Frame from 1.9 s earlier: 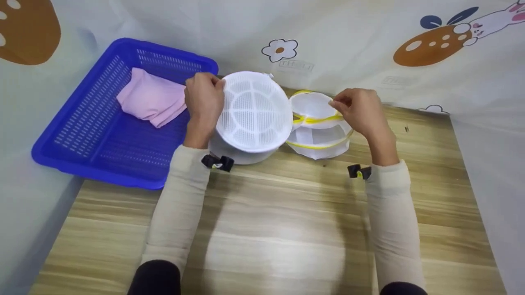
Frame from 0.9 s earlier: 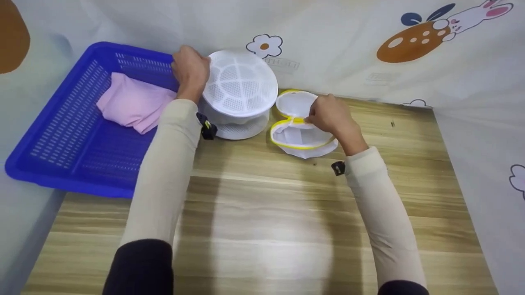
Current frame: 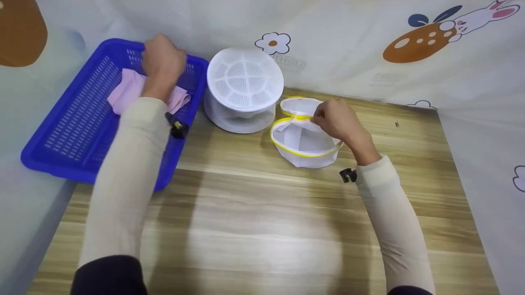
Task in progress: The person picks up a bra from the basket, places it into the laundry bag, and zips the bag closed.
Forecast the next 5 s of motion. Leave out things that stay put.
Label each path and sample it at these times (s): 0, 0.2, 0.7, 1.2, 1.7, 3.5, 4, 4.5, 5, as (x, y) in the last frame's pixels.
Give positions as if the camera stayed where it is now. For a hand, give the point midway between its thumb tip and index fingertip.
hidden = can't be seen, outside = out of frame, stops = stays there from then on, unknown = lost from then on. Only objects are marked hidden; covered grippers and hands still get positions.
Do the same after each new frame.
white laundry bag with yellow zipper: (305, 139) (304, 142) (312, 137) (320, 138) (311, 138) (311, 140) (312, 141) (312, 148) (316, 154)
folded pink bra: (130, 90) (130, 90) (130, 90) (130, 90) (149, 93) (182, 57) (248, 70) (291, 92) (298, 106)
left hand: (173, 56) (153, 55) (99, 77) (114, 106) (126, 95) (165, 56) (226, 67) (272, 89) (287, 104)
right hand: (311, 122) (312, 118) (329, 118) (337, 119) (327, 120) stops

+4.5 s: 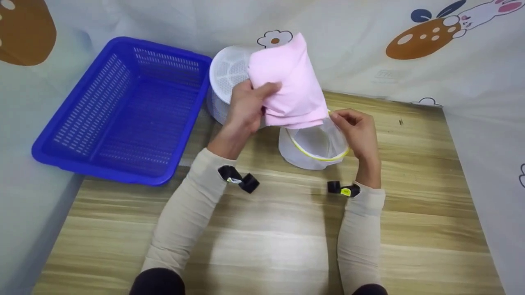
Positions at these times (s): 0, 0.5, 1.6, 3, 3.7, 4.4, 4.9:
white laundry bag with yellow zipper: (313, 144) (318, 150) (313, 147) (311, 140) (310, 137) (303, 137) (303, 138)
folded pink bra: (290, 85) (297, 100) (315, 124) (302, 141) stops
left hand: (274, 85) (288, 100) (296, 133) (284, 128) (278, 141) (275, 135) (274, 136)
right hand: (328, 118) (329, 116) (337, 112) (338, 112) (337, 112) (329, 116) (339, 119)

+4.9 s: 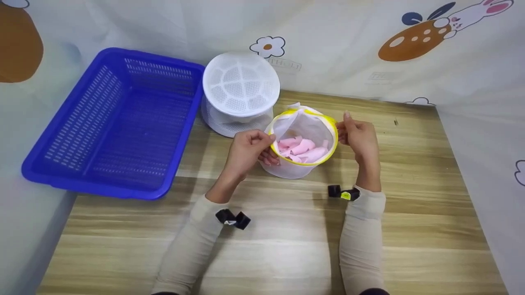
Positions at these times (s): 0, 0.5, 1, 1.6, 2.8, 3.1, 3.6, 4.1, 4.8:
left hand: (271, 144) (272, 146) (271, 146) (269, 145) (262, 138) (260, 136) (260, 136) (259, 134) (267, 140)
right hand: (335, 123) (332, 126) (325, 126) (336, 112) (342, 115) (338, 120) (329, 132) (325, 142) (326, 140)

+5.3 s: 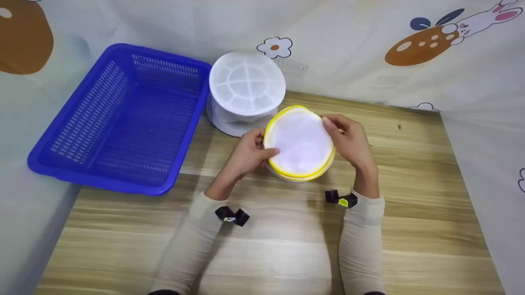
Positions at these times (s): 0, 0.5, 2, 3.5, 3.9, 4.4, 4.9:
white laundry bag with yellow zipper: (299, 144) (300, 150) (286, 172) stops
left hand: (273, 148) (277, 154) (274, 138) (265, 136) stops
right hand: (319, 122) (314, 127) (283, 142) (284, 137) stops

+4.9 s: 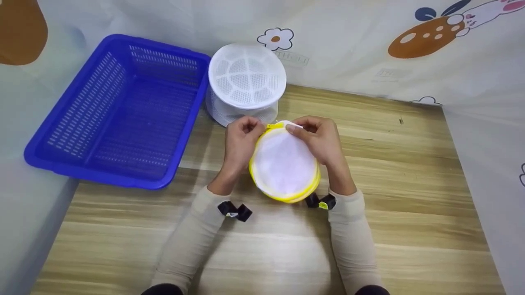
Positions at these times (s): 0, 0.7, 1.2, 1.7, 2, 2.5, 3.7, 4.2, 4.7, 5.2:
right hand: (286, 128) (287, 126) (286, 126) (276, 132) (279, 133) (280, 133) (283, 132) (285, 132) (288, 129) (289, 129)

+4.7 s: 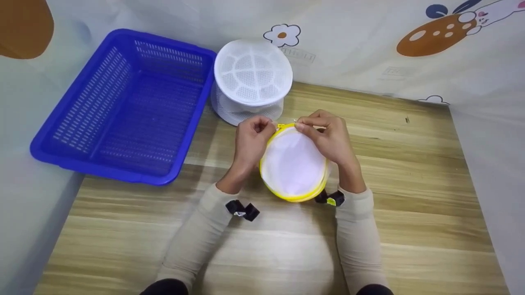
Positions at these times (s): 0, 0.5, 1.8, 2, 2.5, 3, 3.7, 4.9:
right hand: (294, 127) (295, 127) (300, 123) (294, 125) (284, 131) (287, 128) (290, 127) (295, 126)

